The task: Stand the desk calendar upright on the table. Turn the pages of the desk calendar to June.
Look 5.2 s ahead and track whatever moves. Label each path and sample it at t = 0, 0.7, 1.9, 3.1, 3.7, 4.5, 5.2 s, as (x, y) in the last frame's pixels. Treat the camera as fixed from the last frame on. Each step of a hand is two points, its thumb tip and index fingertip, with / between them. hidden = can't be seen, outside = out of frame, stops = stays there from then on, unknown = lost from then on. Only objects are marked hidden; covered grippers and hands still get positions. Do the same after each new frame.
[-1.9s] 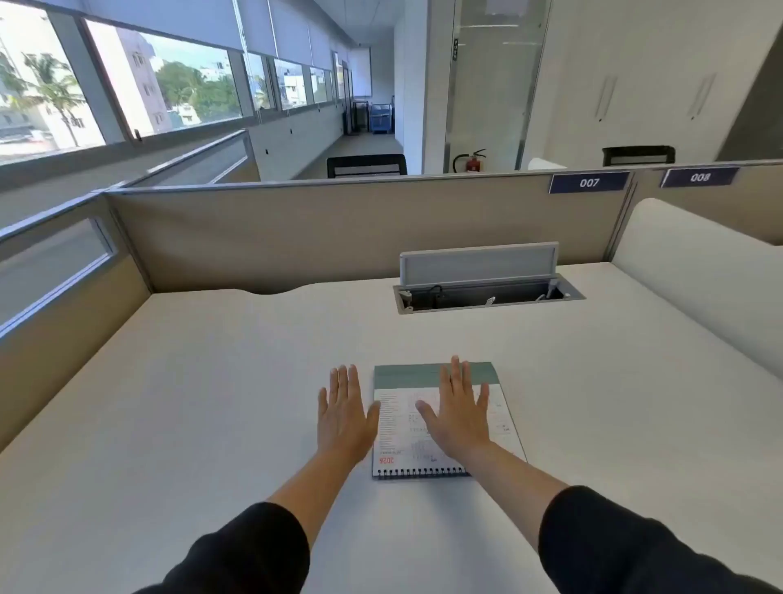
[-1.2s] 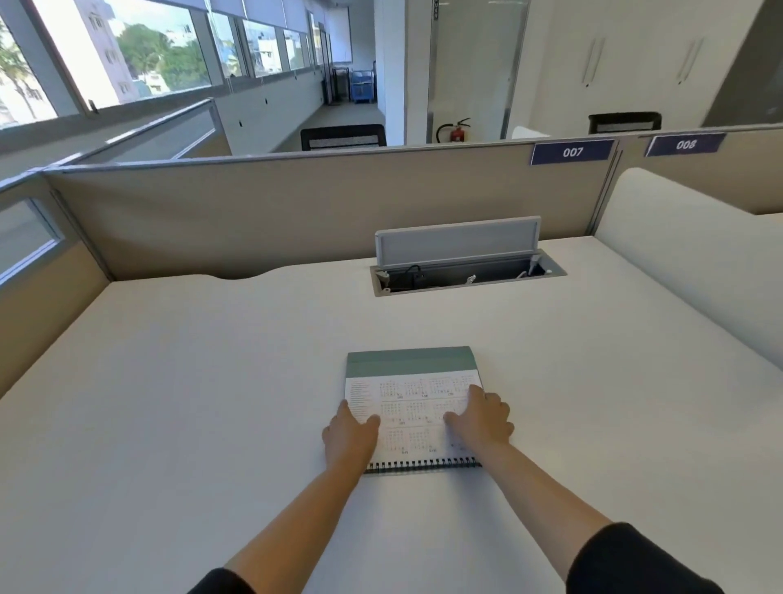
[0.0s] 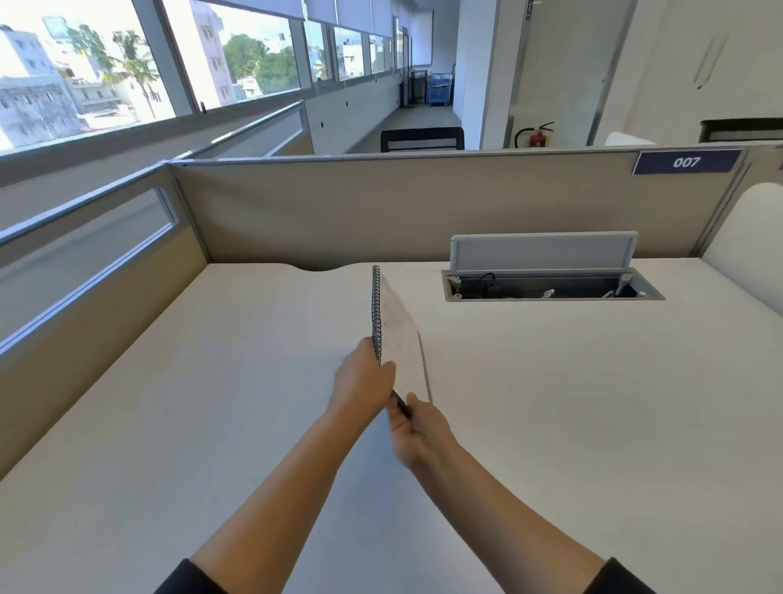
spiral-bound desk calendar with green base: (399, 343) (376, 345) (384, 341) (378, 350) stops
left hand: (384, 360)/(384, 355) (317, 309)/(341, 296) (310, 345)/(341, 353) (312, 384)/(315, 370) (288, 379)/(313, 383) (295, 378)/(309, 378) (300, 382)/(313, 382)
right hand: (405, 396)/(399, 391) (443, 352)/(471, 335) (448, 327)/(424, 346) (461, 382)/(451, 366) (446, 372)/(453, 386) (422, 290)/(420, 291) (460, 369)/(454, 351)

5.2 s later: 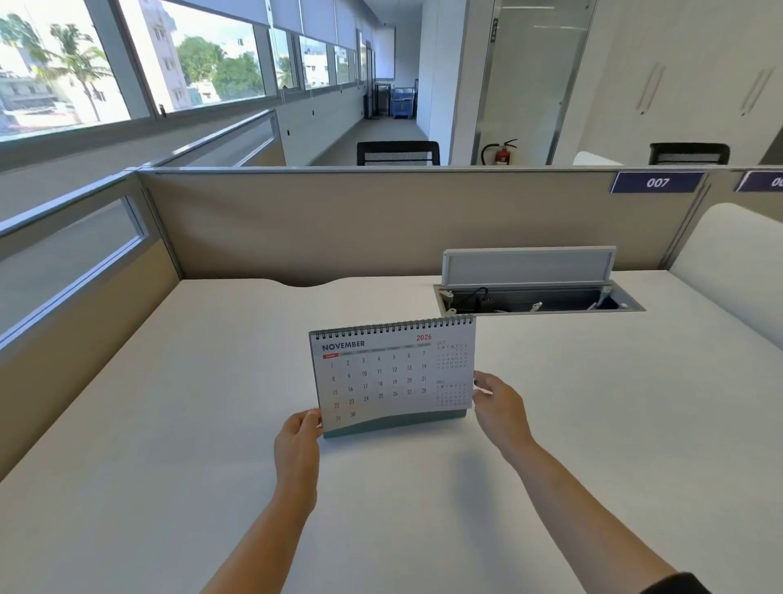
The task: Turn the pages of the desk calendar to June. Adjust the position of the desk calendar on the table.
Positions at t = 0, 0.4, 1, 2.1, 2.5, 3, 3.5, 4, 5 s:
spiral-bound desk calendar with green base: (394, 376) (395, 376) (398, 376) (394, 372) (393, 375) (396, 376) (385, 376) (363, 372) (371, 364)
left hand: (311, 414)/(324, 413) (304, 408)/(327, 418) (284, 289)/(328, 309) (292, 360)/(319, 358) (295, 364)/(318, 363) (330, 357)/(302, 338) (378, 332)/(309, 326) (355, 351)/(357, 344) (302, 406)/(290, 391)
right hand: (478, 391)/(468, 372) (470, 391)/(471, 377) (497, 373)/(471, 387) (473, 278)/(461, 278) (457, 303)/(444, 300) (463, 325)/(468, 318) (453, 342)/(461, 338) (377, 411)/(372, 397) (454, 394)/(457, 384)

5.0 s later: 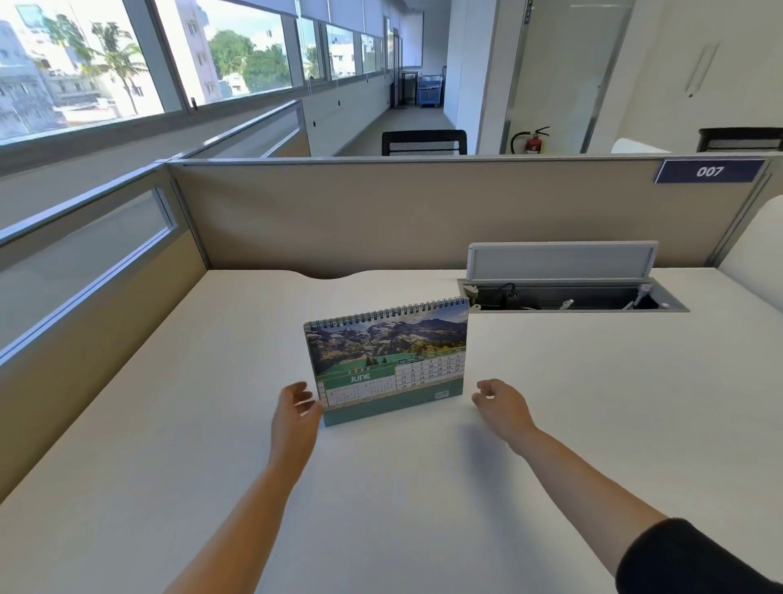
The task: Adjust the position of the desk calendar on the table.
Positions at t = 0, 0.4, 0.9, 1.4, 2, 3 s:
spiral-bound desk calendar with green base: (390, 361) (391, 361) (384, 338) (379, 269) (377, 272) (380, 281)
left hand: (320, 401)/(308, 386) (323, 418)/(325, 408) (320, 381)/(327, 382) (321, 300)/(326, 301) (326, 300)/(330, 301) (318, 322)/(319, 311)
right hand: (477, 395)/(480, 385) (464, 381)/(459, 379) (453, 351)/(456, 361) (435, 285)/(435, 302) (427, 288)/(432, 294) (436, 308)/(437, 301)

